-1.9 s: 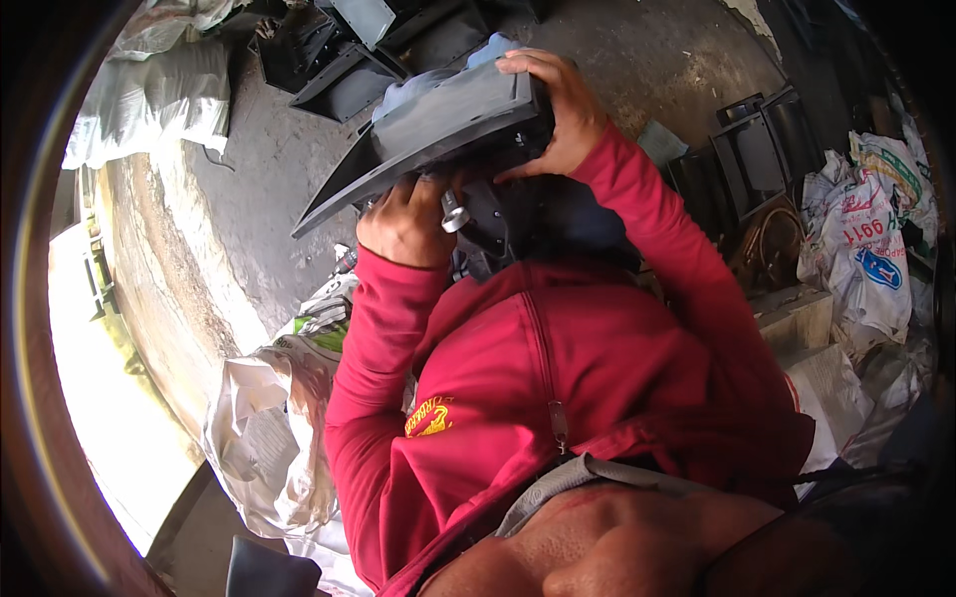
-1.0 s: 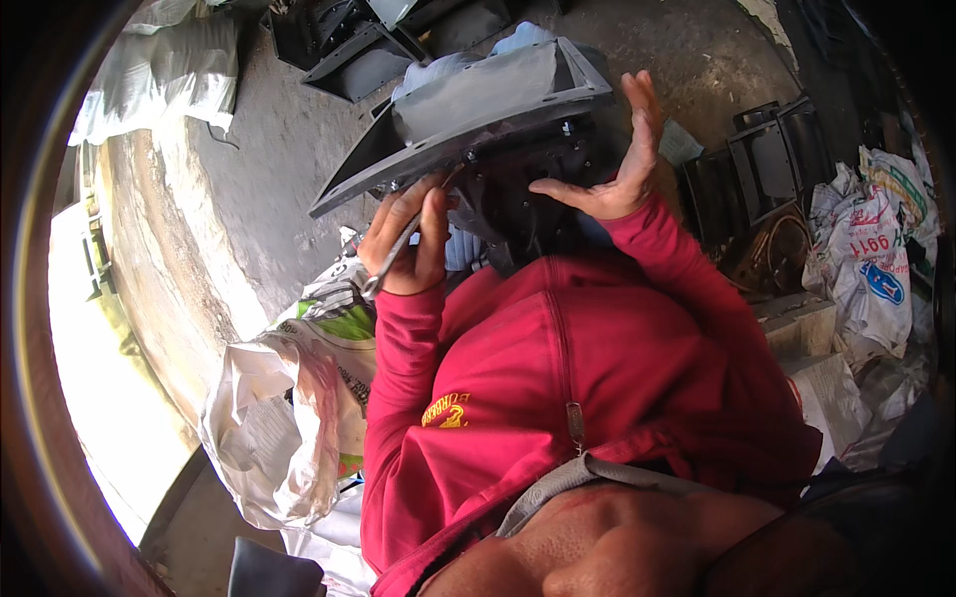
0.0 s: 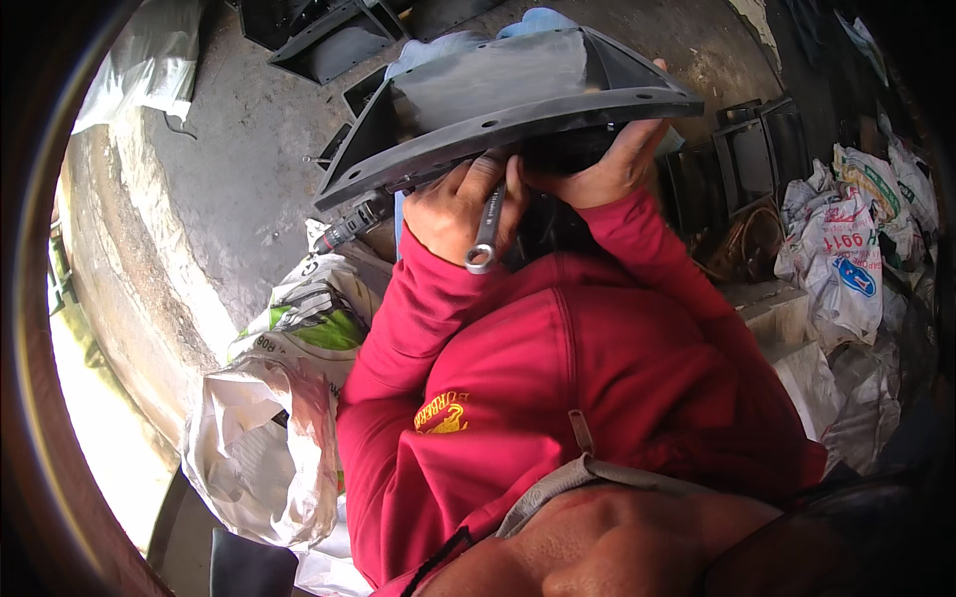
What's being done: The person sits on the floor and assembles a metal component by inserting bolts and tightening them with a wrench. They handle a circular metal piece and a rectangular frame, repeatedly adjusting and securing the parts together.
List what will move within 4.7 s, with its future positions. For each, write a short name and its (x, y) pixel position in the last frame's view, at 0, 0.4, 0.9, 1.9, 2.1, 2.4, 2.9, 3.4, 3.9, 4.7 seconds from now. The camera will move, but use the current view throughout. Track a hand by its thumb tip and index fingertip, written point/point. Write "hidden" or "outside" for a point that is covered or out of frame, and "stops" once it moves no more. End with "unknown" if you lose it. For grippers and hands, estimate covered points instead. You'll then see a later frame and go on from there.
black flared housing assembly: (500, 119) (499, 131) (488, 118) outside outside (268, 6) stops
silver combination wrench: (490, 216) (440, 227) (244, 342) hidden hidden hidden hidden (341, 111) (378, 191) (511, 244)
curved slotted rectangular frame: (747, 161) (747, 161) (747, 161) (747, 161) (747, 161) (747, 161) (758, 166) (775, 203) (623, 99) (501, 139)
left hand: (513, 166)/(503, 160) (487, 181)/(483, 160) (332, 203)/(332, 127) outside/(236, 13) outside/(242, 4) (268, 30)/(270, 38) (365, 155)/(358, 150) (369, 122)/(365, 112) (402, 199)/(380, 189) (500, 258)/(497, 237)
right hand: (513, 164)/(665, 84) (514, 166)/(651, 90) (529, 163)/(673, 90) (646, 136)/(640, 138) (659, 186)/(674, 190) (706, 187)/(727, 187) (698, 137)/(726, 140) (800, 215)/(808, 218) (751, 111)/(752, 80) (600, 196)/(616, 177)

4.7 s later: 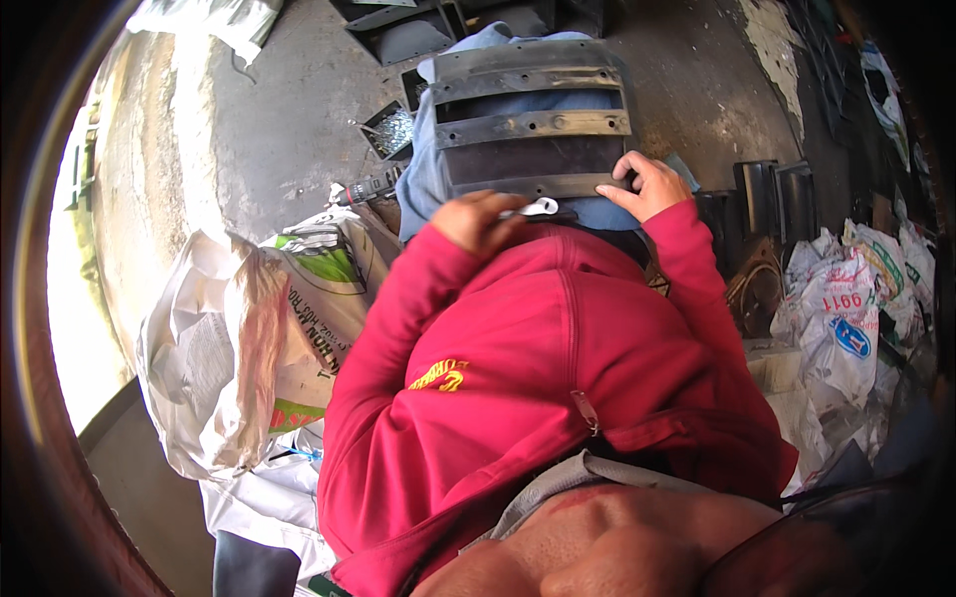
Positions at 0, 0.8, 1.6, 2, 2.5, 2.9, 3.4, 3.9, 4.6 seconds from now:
curved slotted rectangular frame: (530, 122) (535, 128) (535, 128) (535, 128) (535, 128) (535, 128) (541, 153) (547, 141) (537, 145)
black bracket with round disc: hidden (269, 291) (243, 363) (184, 426) (408, 144) (522, 72) (544, 87) (568, 79) (548, 84)
left hand: (507, 219)/(508, 200) (276, 302)/(247, 308) (217, 346)/(213, 345) (132, 471)/(133, 455) (240, 62)/(261, 80) outside (476, 157)/(458, 70) (474, 139)/(470, 55) (464, 136)/(468, 49)
right hand: (608, 190)/(625, 176) (668, 118)/(671, 107) (820, 269)/(803, 153) (849, 330)/(874, 225) (797, 305)/(876, 189) (593, 132)/(598, 48) (596, 142)/(604, 62) (606, 147)/(617, 70) (601, 149)/(623, 69)

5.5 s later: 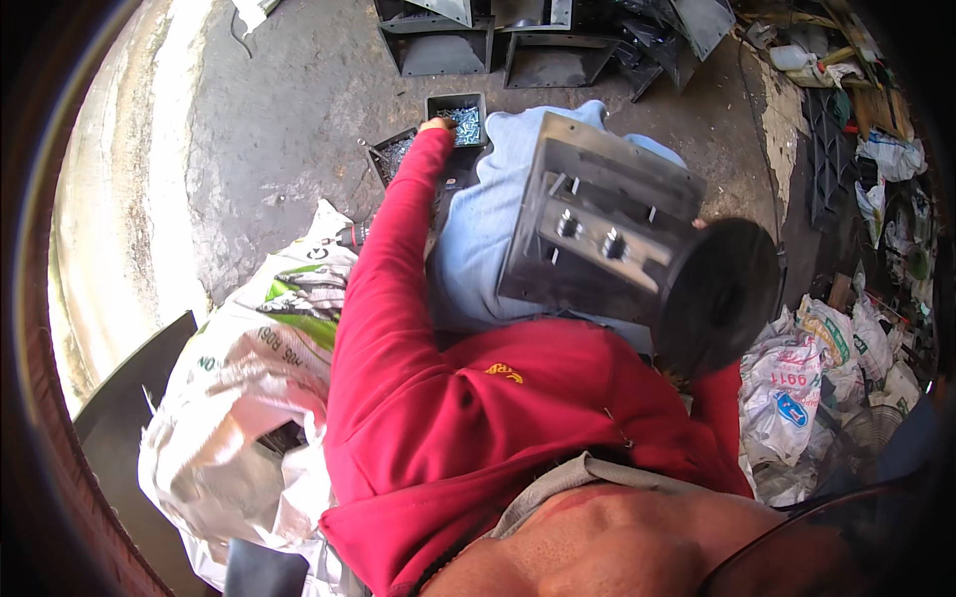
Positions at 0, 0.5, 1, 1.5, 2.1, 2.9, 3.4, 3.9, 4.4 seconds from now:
curved slotted rectangular frame: (600, 224) (619, 241) (618, 241) (619, 234) (617, 233) (615, 232) stops
black bracket with round disc: (657, 272) (685, 313) (686, 308) (683, 297) (681, 300) (680, 298) (679, 298) (681, 297) (677, 288)
handful of silver bolts and nuts: hidden hidden hidden hidden (464, 124) (467, 129) (421, 129) hidden hidden
left hand: (444, 131)/(448, 122) (471, 119)/(461, 124) (466, 131)/(465, 130) (477, 132)/(463, 124) (462, 123)/(468, 118) (466, 116)/(475, 115) (425, 118)/(427, 123) (409, 158)/(411, 154) (424, 163)/(414, 151)
right hand: (666, 275)/(694, 230) (700, 280)/(714, 248) (703, 276)/(713, 246) (698, 275)/(714, 241) (699, 271)/(708, 239) (696, 273)/(712, 239) (695, 273)/(711, 241) (702, 265)/(710, 238) (695, 263)/(707, 230)

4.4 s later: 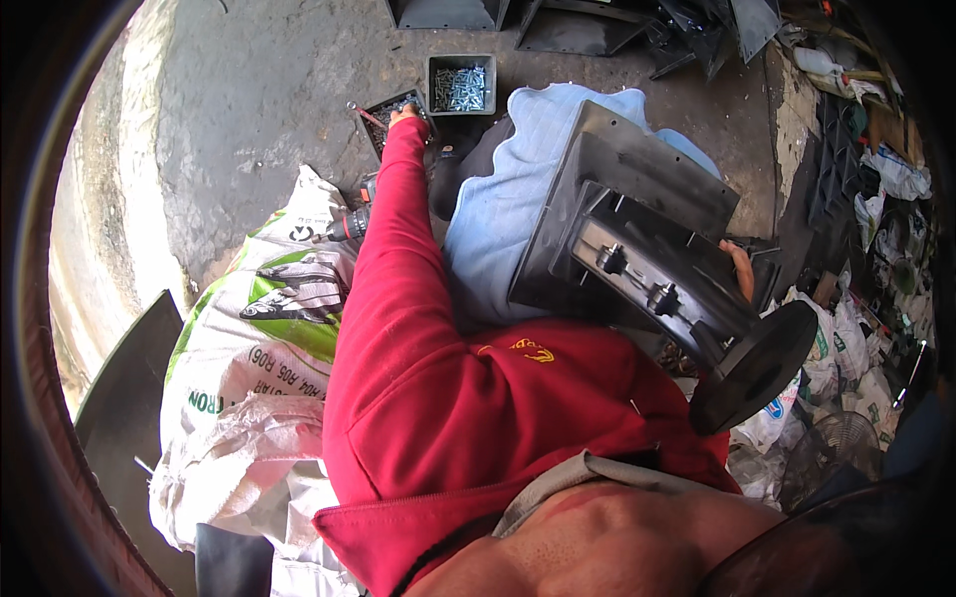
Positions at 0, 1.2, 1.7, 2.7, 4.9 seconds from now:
curved slotted rectangular frame: (624, 221) (599, 201) (600, 211) stops
handful of silver bolts and nuts: hidden (397, 135) (602, 341) (585, 327) hidden
left hand: (423, 123)/(412, 109) (395, 120)/(403, 110) (610, 357)/(618, 347) (579, 344)/(594, 330) (510, 266)/(514, 241)
right hand: (709, 274)/(727, 245) (734, 381)/(714, 343) (625, 303)/(572, 308) (598, 293)/(553, 285) (573, 277)/(555, 270)

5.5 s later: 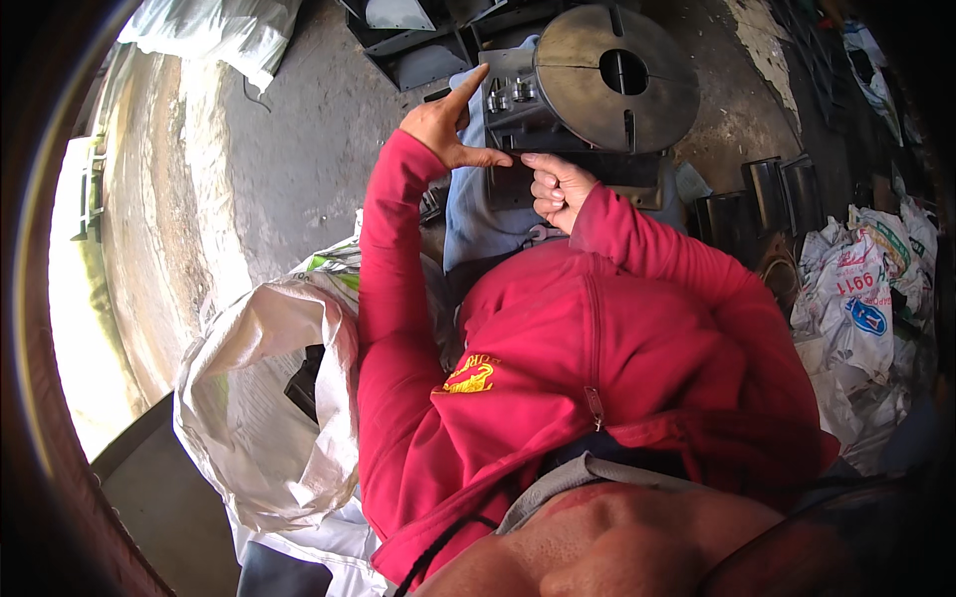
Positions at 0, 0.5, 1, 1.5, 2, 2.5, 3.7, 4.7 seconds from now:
small silver bolt: hidden hidden hidden hidden hidden hidden (464, 179) (476, 153)
left hand: (505, 166)/(483, 67) (500, 163)/(487, 76) (500, 161)/(491, 75) (501, 160)/(492, 76) (503, 159)/(493, 74) (504, 160)/(494, 75) (461, 187)/(458, 166) (467, 161)/(465, 152)
right hand: (527, 156)/(541, 166) (534, 142)/(549, 163) (533, 137)/(558, 167) (535, 138)/(553, 164) (536, 136)/(559, 170) (538, 134)/(560, 169) (531, 139)/(542, 157) (532, 141)/(547, 163)

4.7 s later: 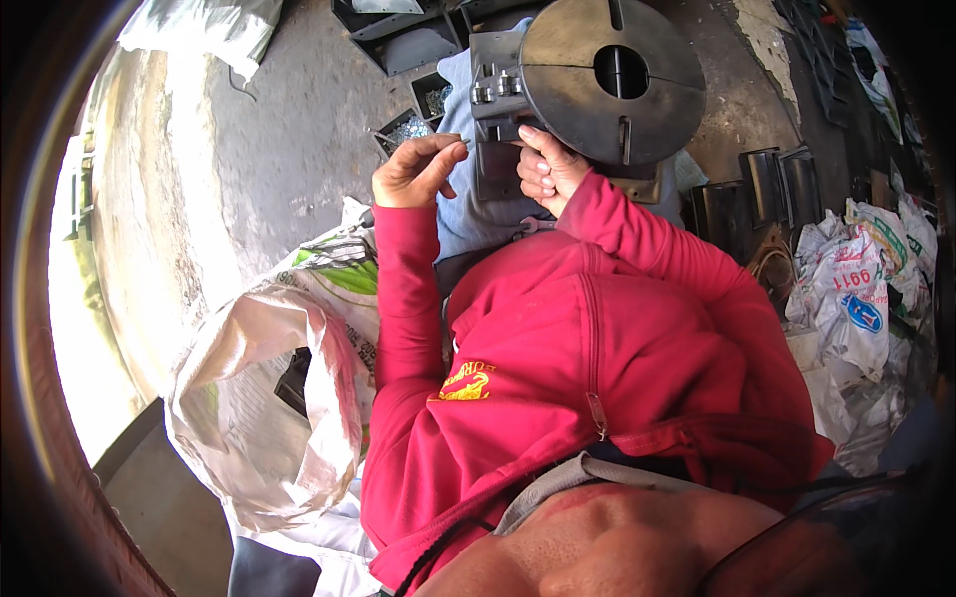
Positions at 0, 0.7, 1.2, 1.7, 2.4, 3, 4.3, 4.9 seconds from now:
curved slotted rectangular frame: (562, 128) (553, 128) (570, 136) (588, 130) (589, 128) (587, 127) (591, 121) (588, 119)
black bracket with round disc: (589, 87) (591, 96) (580, 101) (550, 93) (538, 87) (533, 84) (547, 86) (537, 82)
small silver bolt: (466, 143) (489, 136) (493, 131) hidden hidden hidden hidden hidden
left hand: (456, 152)/(454, 142) (479, 144)/(477, 136) (491, 141)/(483, 130) (490, 153)/(477, 136) (475, 149)/(469, 135) stops
right hand: (526, 130)/(541, 153) (529, 133)/(542, 156) (527, 142)/(531, 158) (526, 137)/(523, 164) (517, 129)/(528, 170) (514, 131)/(530, 171) (528, 129)/(527, 159) (513, 130)/(529, 167)

